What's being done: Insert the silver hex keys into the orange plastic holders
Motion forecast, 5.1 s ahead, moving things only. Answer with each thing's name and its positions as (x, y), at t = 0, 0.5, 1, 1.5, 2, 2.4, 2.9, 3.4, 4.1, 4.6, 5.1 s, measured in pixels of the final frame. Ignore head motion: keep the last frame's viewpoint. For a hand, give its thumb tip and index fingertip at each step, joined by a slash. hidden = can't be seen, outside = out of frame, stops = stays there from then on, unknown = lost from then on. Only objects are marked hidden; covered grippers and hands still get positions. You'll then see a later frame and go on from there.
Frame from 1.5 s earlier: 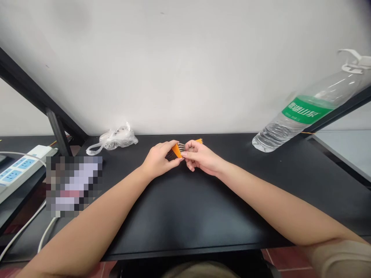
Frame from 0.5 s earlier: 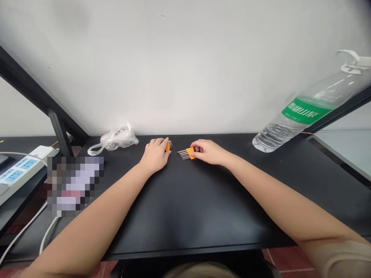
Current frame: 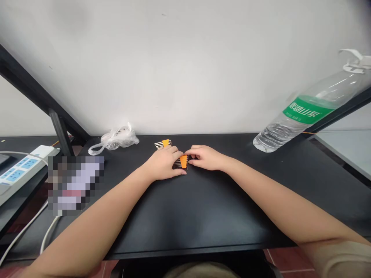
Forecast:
orange holder with hex keys: (183, 161) (182, 160) (183, 159) (180, 158) (178, 157) stops
left hand: (186, 172)/(184, 159) (183, 169)/(183, 159) (187, 169)/(187, 159) (185, 167)/(182, 161) (183, 164)/(177, 162) (181, 163)/(172, 163) (182, 165)/(173, 163) stops
right hand: (191, 162)/(185, 159) (188, 163)/(187, 163) (188, 160)/(190, 160) (188, 158)/(191, 159) (190, 150)/(195, 154) (197, 142)/(200, 147) (197, 146)/(202, 152) (200, 140)/(207, 149) (199, 143)/(199, 144) (200, 151)/(199, 152) (195, 148)/(192, 148)

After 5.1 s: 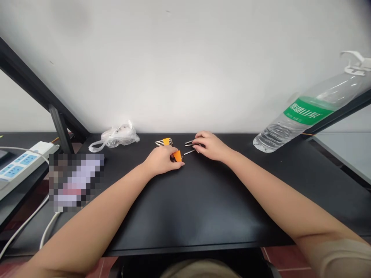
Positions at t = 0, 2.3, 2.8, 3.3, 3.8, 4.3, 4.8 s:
left hand: (183, 165)/(174, 162) (182, 161)/(175, 159) (183, 160)/(175, 160) (183, 161)/(175, 160) (185, 159)/(181, 155) (188, 164)/(180, 160) (181, 160)/(173, 159)

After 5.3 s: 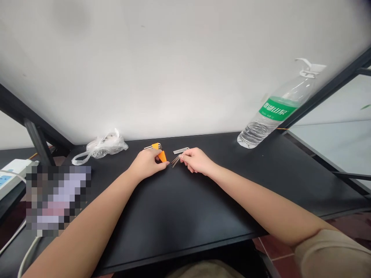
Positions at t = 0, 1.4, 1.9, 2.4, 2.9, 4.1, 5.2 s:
orange holder with hex keys: (162, 157) (163, 157) (164, 157) (165, 158) (165, 158) (174, 164) (168, 157)
large silver hex key: (181, 149) (181, 149) (181, 149) (186, 149) (190, 141) (177, 157) (170, 149)
left hand: (168, 163)/(160, 163) (169, 164)/(161, 163) (169, 164)/(163, 163) (170, 165)/(163, 163) (170, 165)/(165, 162) (178, 173)/(175, 167) (173, 165)/(170, 156)
right hand: (179, 156)/(183, 164) (187, 156)/(184, 157) (193, 150)/(189, 149) (196, 151)/(194, 150) (197, 145)/(193, 143) (187, 160)/(176, 160) (191, 154)/(185, 153)

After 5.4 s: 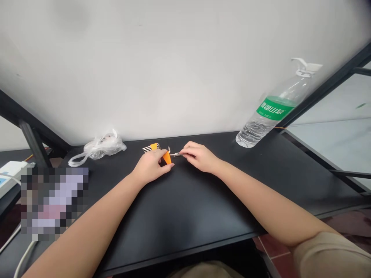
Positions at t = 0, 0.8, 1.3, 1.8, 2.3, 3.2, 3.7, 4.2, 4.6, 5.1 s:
orange holder with hex keys: (167, 158) (172, 165) (167, 158) (167, 159) (166, 159) (171, 163) (171, 162) (167, 159) stops
silver hex key: (181, 153) (181, 153) (181, 153) (186, 152) (179, 155) (175, 160) (175, 158) hidden hidden hidden
silver hex key: hidden hidden hidden (181, 156) hidden hidden hidden (184, 153) (190, 156) (177, 158)
left hand: (172, 165)/(169, 156) (175, 171)/(173, 165) (172, 166)/(169, 154) (172, 167)/(169, 155) (172, 166)/(170, 154) (176, 170)/(171, 166) (176, 170)/(172, 165) (172, 167)/(170, 157) stops
right hand: (186, 156)/(179, 157) (183, 163)/(175, 162) (194, 151)/(189, 151) (194, 154)/(192, 155) (187, 154)/(183, 156) (181, 161)/(177, 165) (180, 160)/(175, 159) (194, 154)/(192, 156) (198, 160)/(197, 160) (185, 160)/(183, 163)

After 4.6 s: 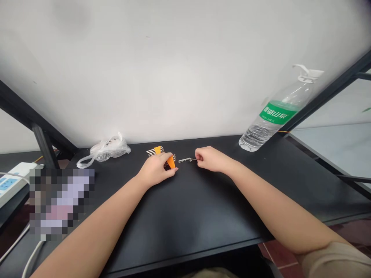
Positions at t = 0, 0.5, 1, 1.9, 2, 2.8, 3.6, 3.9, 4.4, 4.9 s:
silver hex key: (193, 159) (181, 161) (181, 164) hidden hidden hidden hidden hidden hidden hidden
thin silver hex key: (184, 159) (184, 159) (184, 159) (184, 159) (184, 159) (186, 159) (180, 164) stops
right hand: (201, 163)/(200, 163) (189, 162)/(187, 166) (189, 163)/(184, 167) (194, 157)/(191, 159) (194, 157)/(192, 160) (194, 162)/(194, 162) (189, 164)/(186, 168) stops

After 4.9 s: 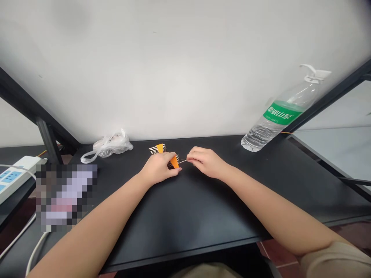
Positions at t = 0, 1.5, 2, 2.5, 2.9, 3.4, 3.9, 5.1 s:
left hand: (179, 170)/(175, 164) (178, 168)/(175, 161) (177, 168)/(174, 160) (178, 168)/(175, 160) (178, 168)/(175, 162) (178, 168)/(174, 162) (182, 170)/(177, 166) (183, 170)/(181, 158)
right hand: (192, 160)/(188, 165) (196, 160)/(195, 162) (199, 167)/(199, 166) (192, 166)/(191, 167) (192, 166)/(191, 169) (191, 166)/(191, 169) (186, 165)/(187, 168) (185, 166)/(186, 167)

